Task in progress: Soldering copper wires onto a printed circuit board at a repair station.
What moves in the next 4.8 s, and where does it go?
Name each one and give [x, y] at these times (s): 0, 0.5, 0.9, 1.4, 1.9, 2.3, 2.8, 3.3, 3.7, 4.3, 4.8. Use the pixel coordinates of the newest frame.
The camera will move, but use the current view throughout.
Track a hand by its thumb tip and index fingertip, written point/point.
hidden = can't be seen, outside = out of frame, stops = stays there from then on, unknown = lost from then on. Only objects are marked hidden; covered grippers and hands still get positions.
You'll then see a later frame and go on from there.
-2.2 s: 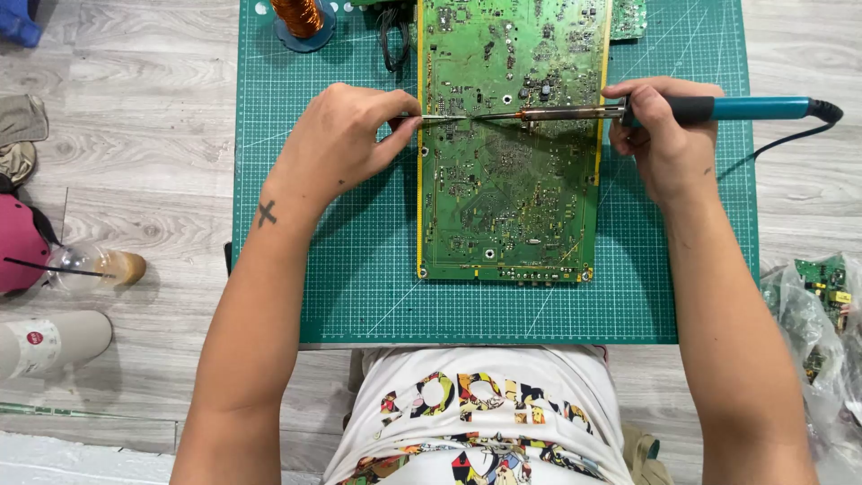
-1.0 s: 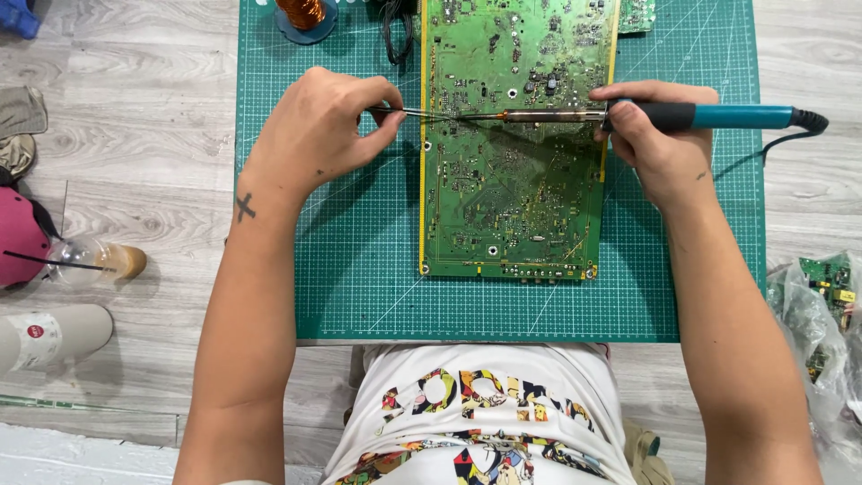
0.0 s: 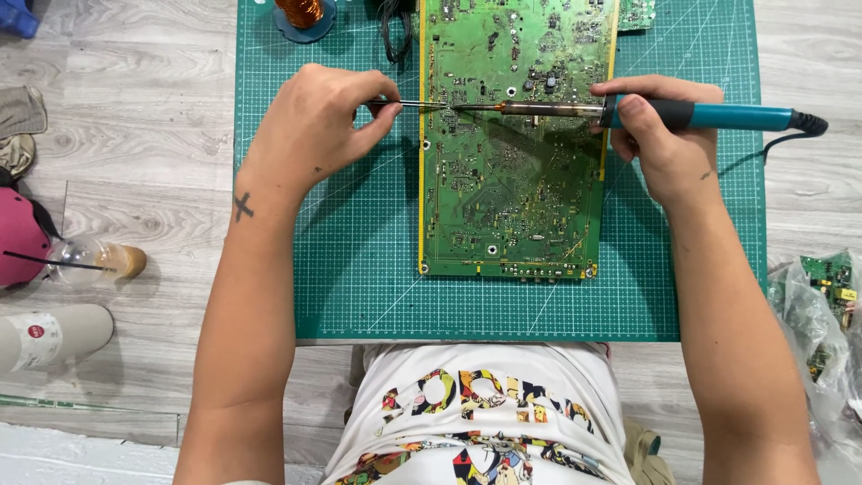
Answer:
right hand: [621, 99]/[601, 88] [630, 94]/[608, 90] [625, 98]/[605, 88] [627, 96]/[607, 90] [617, 98]/[595, 90] [623, 100]/[600, 89] [629, 96]/[608, 90] [638, 92]/[617, 84] [631, 96]/[607, 90] [621, 104]/[600, 93] [616, 105]/[596, 96]

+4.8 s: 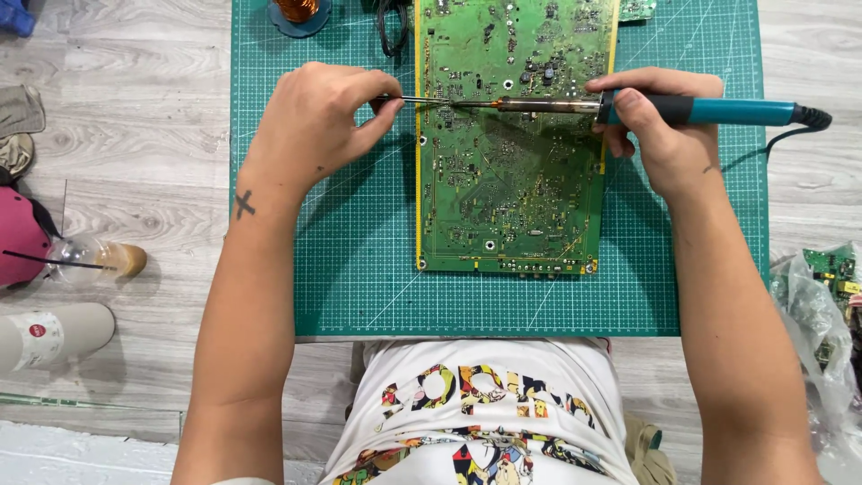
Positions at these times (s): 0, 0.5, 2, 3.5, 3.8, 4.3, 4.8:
teal-handled soldering iron: [621, 108] [665, 103] [689, 113] stops
metal tweezers: [408, 98] [425, 116] [468, 148] stops
left hand: [389, 96]/[387, 91] [403, 113]/[408, 108] [450, 144]/[444, 141] [451, 145]/[451, 140] [453, 143]/[452, 138] [453, 145]/[447, 144] [448, 141]/[440, 144]
right hand: [616, 95]/[596, 86] [674, 77]/[647, 85] [709, 84]/[681, 92] [699, 86]/[663, 96] stops

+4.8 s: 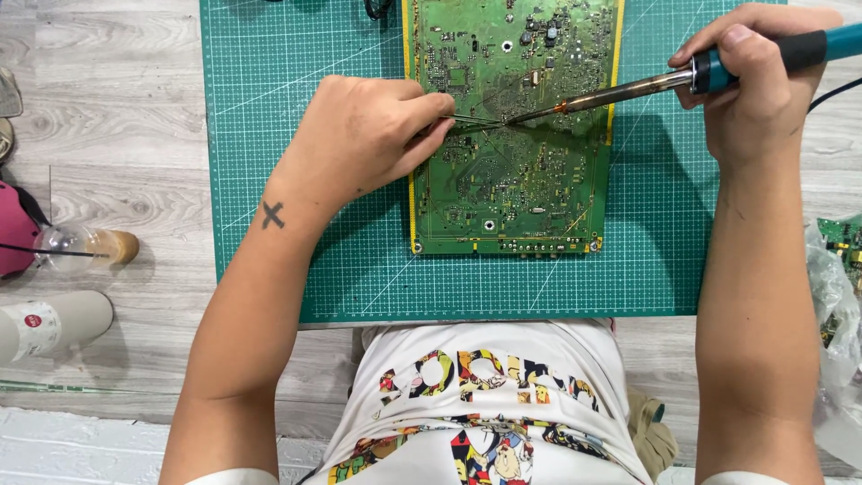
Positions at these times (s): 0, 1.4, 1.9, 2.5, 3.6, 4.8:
right hand: [734, 31]/[694, 50] [736, 25]/[712, 33] [730, 27]/[691, 45] [736, 26]/[705, 37] [737, 30]/[700, 43] [731, 34]/[690, 47]

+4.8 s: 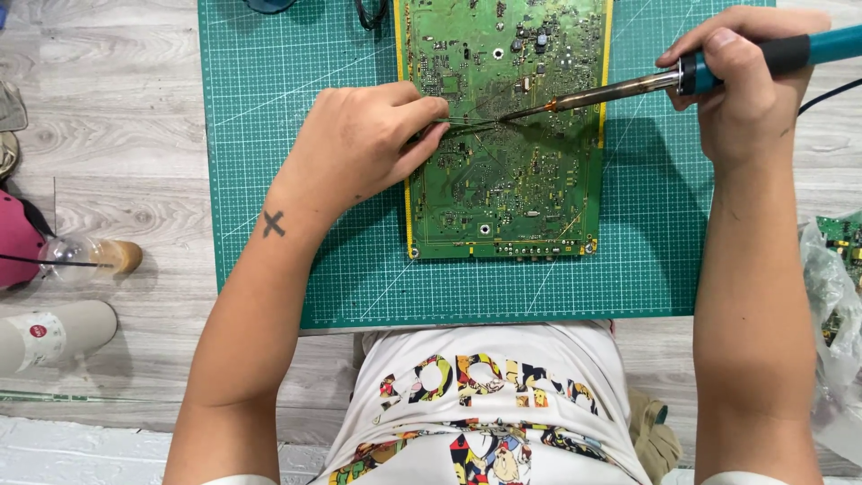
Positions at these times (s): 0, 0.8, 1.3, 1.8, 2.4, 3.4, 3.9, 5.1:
right hand: [718, 36]/[678, 49] [717, 36]/[680, 47] [723, 35]/[685, 46] [722, 37]/[678, 51] [724, 34]/[686, 45] [720, 38]/[685, 47] [715, 43]/[676, 52] [732, 31]/[699, 45]

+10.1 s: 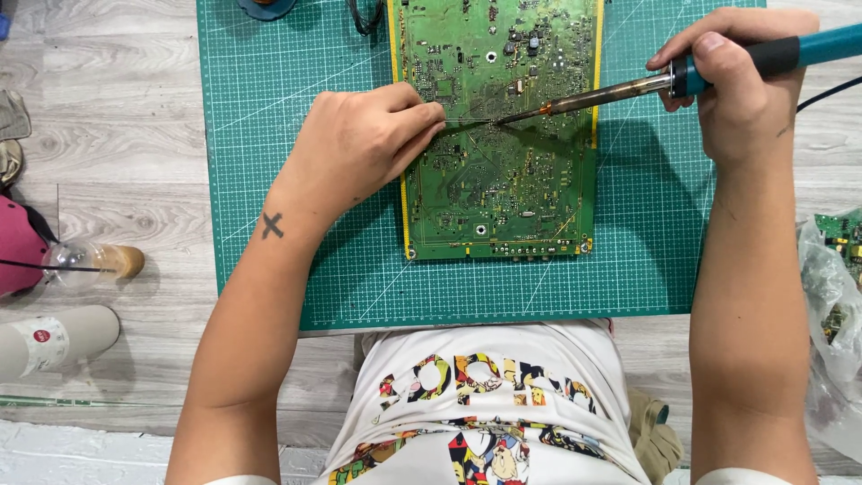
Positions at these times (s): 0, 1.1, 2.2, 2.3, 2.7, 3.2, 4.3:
left hand: [433, 116]/[430, 113] [430, 122]/[429, 117] [430, 122]/[426, 121] [427, 117]/[421, 120] [431, 120]/[424, 120] [432, 127]/[419, 129] [423, 113]/[422, 109]

